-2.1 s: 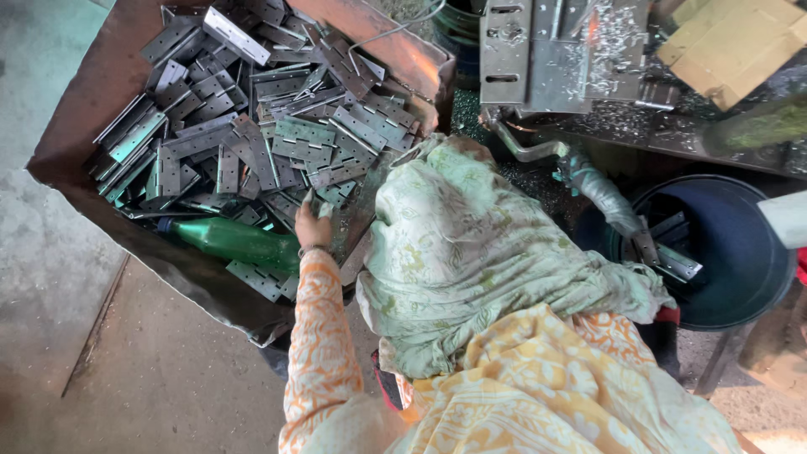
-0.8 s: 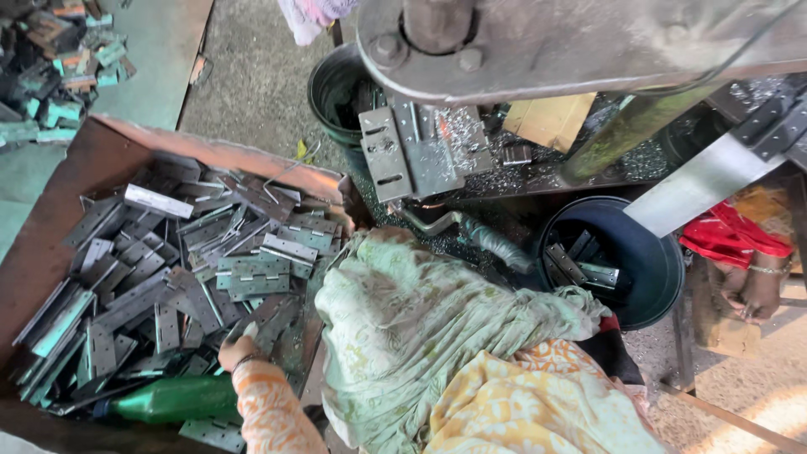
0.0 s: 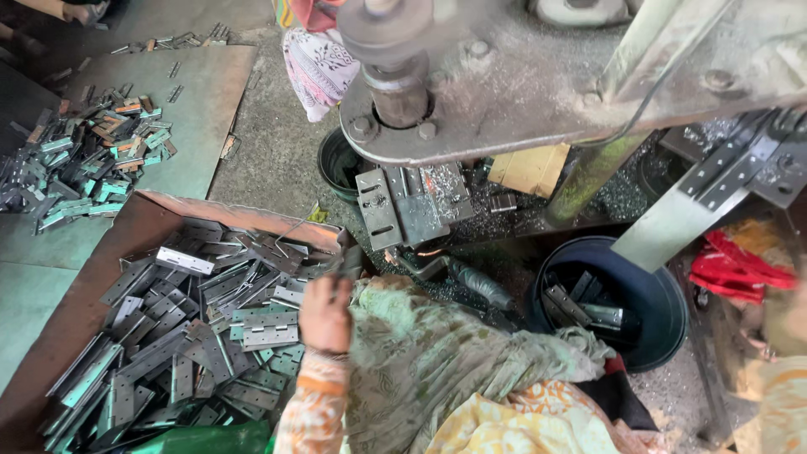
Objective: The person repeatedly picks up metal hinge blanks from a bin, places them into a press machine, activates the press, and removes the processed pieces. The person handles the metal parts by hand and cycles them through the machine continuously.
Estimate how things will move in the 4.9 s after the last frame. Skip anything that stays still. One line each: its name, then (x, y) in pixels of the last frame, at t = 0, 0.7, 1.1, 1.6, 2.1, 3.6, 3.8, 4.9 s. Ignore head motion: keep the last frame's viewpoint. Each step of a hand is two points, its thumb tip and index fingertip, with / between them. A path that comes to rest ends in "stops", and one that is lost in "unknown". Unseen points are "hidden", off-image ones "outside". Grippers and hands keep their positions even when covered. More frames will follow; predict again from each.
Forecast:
steel hinge: (343, 267) (418, 224) (420, 206) (417, 202) (415, 194) (412, 183) (411, 180) (407, 191)
press lever with wrapped grip: (480, 285) (480, 285) (456, 298) (461, 298) (462, 295) (469, 291) (460, 305) (469, 298)
left hand: (343, 291)/(345, 278) (420, 256)/(417, 235) (424, 243)/(417, 236) (425, 238)/(415, 231) (428, 239)/(419, 231) (419, 216)/(413, 205) (418, 215)/(412, 207) (413, 219)/(405, 203)

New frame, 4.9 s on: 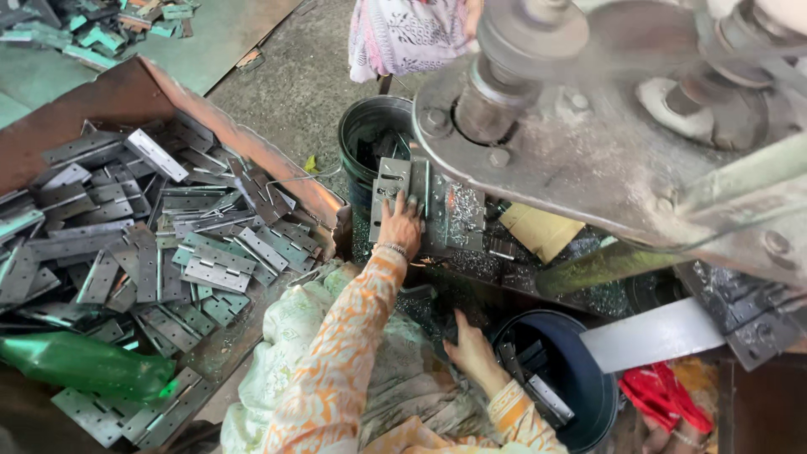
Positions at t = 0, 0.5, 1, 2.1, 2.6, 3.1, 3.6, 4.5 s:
steel hinge: (429, 193) (435, 231) (467, 249) (435, 219) (434, 205) (434, 194) (434, 182) (437, 177)
steel hinge: (217, 269) (217, 269) (217, 269) (217, 269) (217, 269) (217, 269) (217, 269) (288, 243)
left hand: (423, 223)/(420, 204) (420, 264)/(419, 246) (434, 248)/(434, 237) (427, 250)/(424, 233) (423, 233)/(422, 220) (428, 225)/(426, 212) (425, 214)/(425, 201) (305, 251)/(298, 229)
right hand: (446, 342)/(458, 309) (449, 334)/(463, 302) (481, 274)/(484, 262) (445, 347)/(460, 313) (448, 343)/(461, 310) (449, 345)/(462, 312) (446, 345)/(460, 314) (457, 335)/(465, 303)

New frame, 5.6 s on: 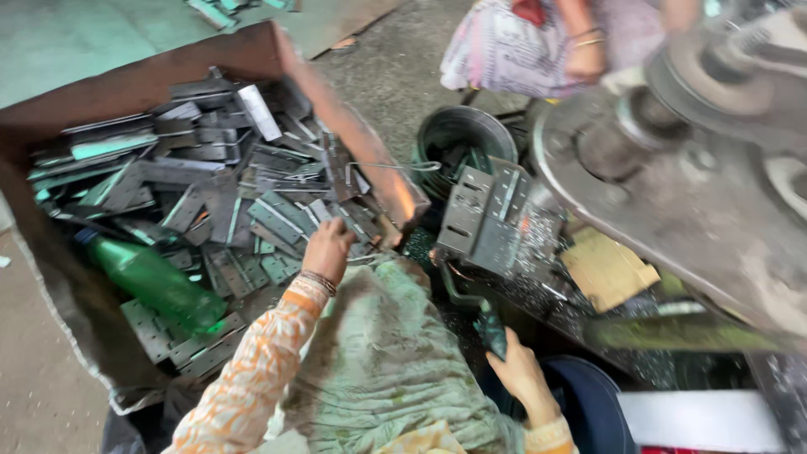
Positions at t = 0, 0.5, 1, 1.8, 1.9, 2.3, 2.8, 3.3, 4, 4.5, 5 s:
steel hinge: (353, 224) (500, 241) (499, 218) (502, 207) (500, 207) (506, 195) (502, 191) (503, 194) (506, 267) (506, 257) (497, 228)
press lever with wrapped grip: (492, 333) (493, 332) (476, 330) (475, 330) (476, 334) (468, 332) (467, 333) (479, 327) (503, 329) (490, 340) (482, 333)
left hand: (345, 247)/(354, 241) (482, 281)/(494, 264) (484, 252)/(484, 242) (490, 243)/(480, 231) (487, 239)/(484, 224) (487, 224)/(486, 213) (489, 210)/(489, 197) (485, 225)/(486, 209) (478, 277)/(483, 260) (469, 248)/(470, 215) (483, 262)/(479, 244)
right hand: (488, 353)/(505, 327) (486, 348)/(505, 319) (470, 350)/(490, 324) (465, 347)/(487, 322) (472, 349)/(493, 321) (459, 349)/(482, 323) (461, 349)/(483, 324) (475, 347)/(494, 319) (499, 323)/(514, 306) (518, 283)/(523, 272) (482, 341)/(501, 311)

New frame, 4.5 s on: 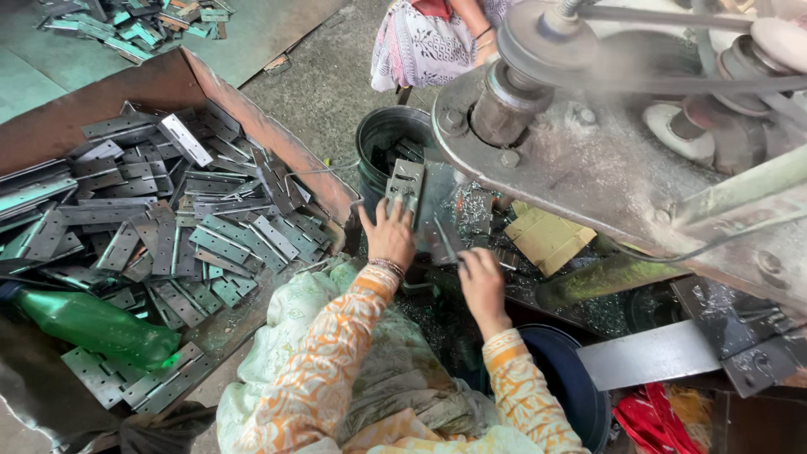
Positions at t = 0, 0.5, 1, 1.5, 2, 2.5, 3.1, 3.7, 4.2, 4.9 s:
steel hinge: (444, 240) (439, 216) (440, 207) (439, 193) (438, 188) (441, 185) (441, 175) (456, 169) (448, 170) (448, 170)
left hand: (415, 238)/(411, 207) (433, 250)/(428, 234) (429, 239)/(427, 223) (431, 227)/(429, 217) (434, 215)/(431, 204) (435, 217)/(432, 204) (434, 214)/(432, 201) (440, 211)/(441, 199) (291, 239)/(277, 227) (272, 238)/(245, 224)
right hand: (464, 263)/(466, 252) (447, 325)/(460, 294) (448, 336)/(462, 308) (444, 337)/(459, 309) (437, 333)/(453, 304) (436, 331)/(451, 305) (435, 334)/(451, 306) (441, 336)/(458, 309) (443, 329)/(455, 305) (446, 326)/(457, 302)

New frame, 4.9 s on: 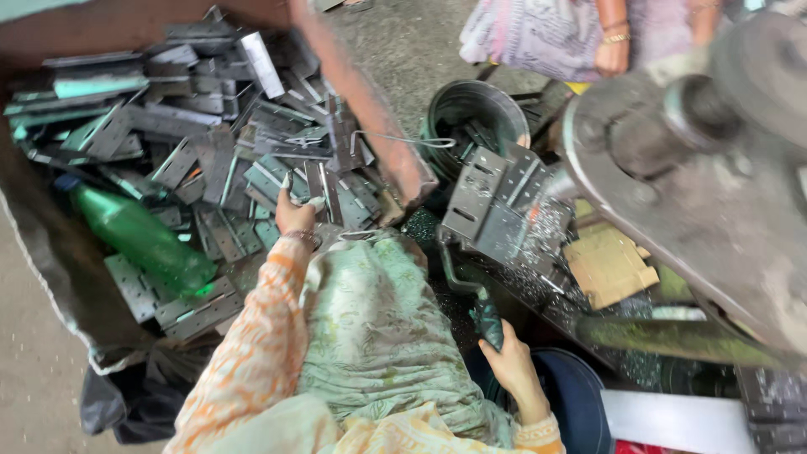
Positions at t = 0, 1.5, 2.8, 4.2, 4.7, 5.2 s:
steel hinge: (322, 193) (510, 226) (510, 205) (514, 183) (521, 177) (499, 243)
press lever with wrapped grip: (488, 323) (488, 336) (477, 333) (487, 328) (473, 332) (502, 351)
left hand: (317, 203)/(293, 182) (491, 248)/(487, 229) (487, 238)/(482, 230) (490, 214)/(488, 203) (495, 206)/(495, 195) (469, 274)/(472, 254)
right hand: (481, 340)/(497, 318) (470, 343)/(493, 318) (460, 341)/(483, 317) (465, 342)/(483, 318) (453, 341)/(474, 320) (473, 343)/(494, 316)

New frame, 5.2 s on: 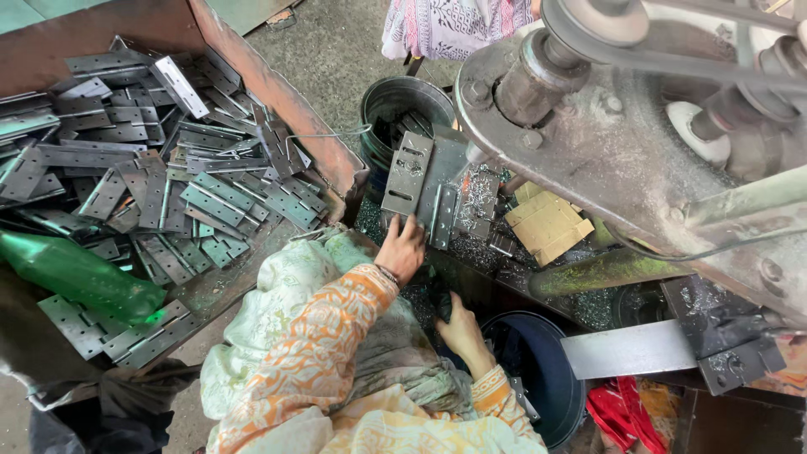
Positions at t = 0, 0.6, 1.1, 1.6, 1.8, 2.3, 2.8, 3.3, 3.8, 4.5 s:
steel hinge: (436, 214) (455, 250) (458, 217) (439, 209) (441, 205) (442, 193) (445, 185) (446, 179) (453, 168) (455, 149)
press lever with wrapped grip: (439, 301) (468, 316) (468, 316) (468, 316) (438, 301) (439, 298) (433, 298) (427, 294) stops
left hand: (420, 252)/(421, 233) (422, 241)/(428, 224) (409, 202)/(408, 185) (422, 239)/(426, 217) (428, 231)/(427, 214) (430, 222)/(427, 206) (436, 213)/(428, 206) (437, 214)/(432, 202) (441, 198)/(438, 188) (442, 190)/(441, 182)
right hand: (436, 318)/(452, 290) (455, 274)/(467, 258) (473, 244)/(481, 233) (437, 279)/(448, 248) (436, 322)/(453, 288) (434, 321)/(451, 292) (433, 317)/(451, 287) (424, 318)/(442, 293) stops

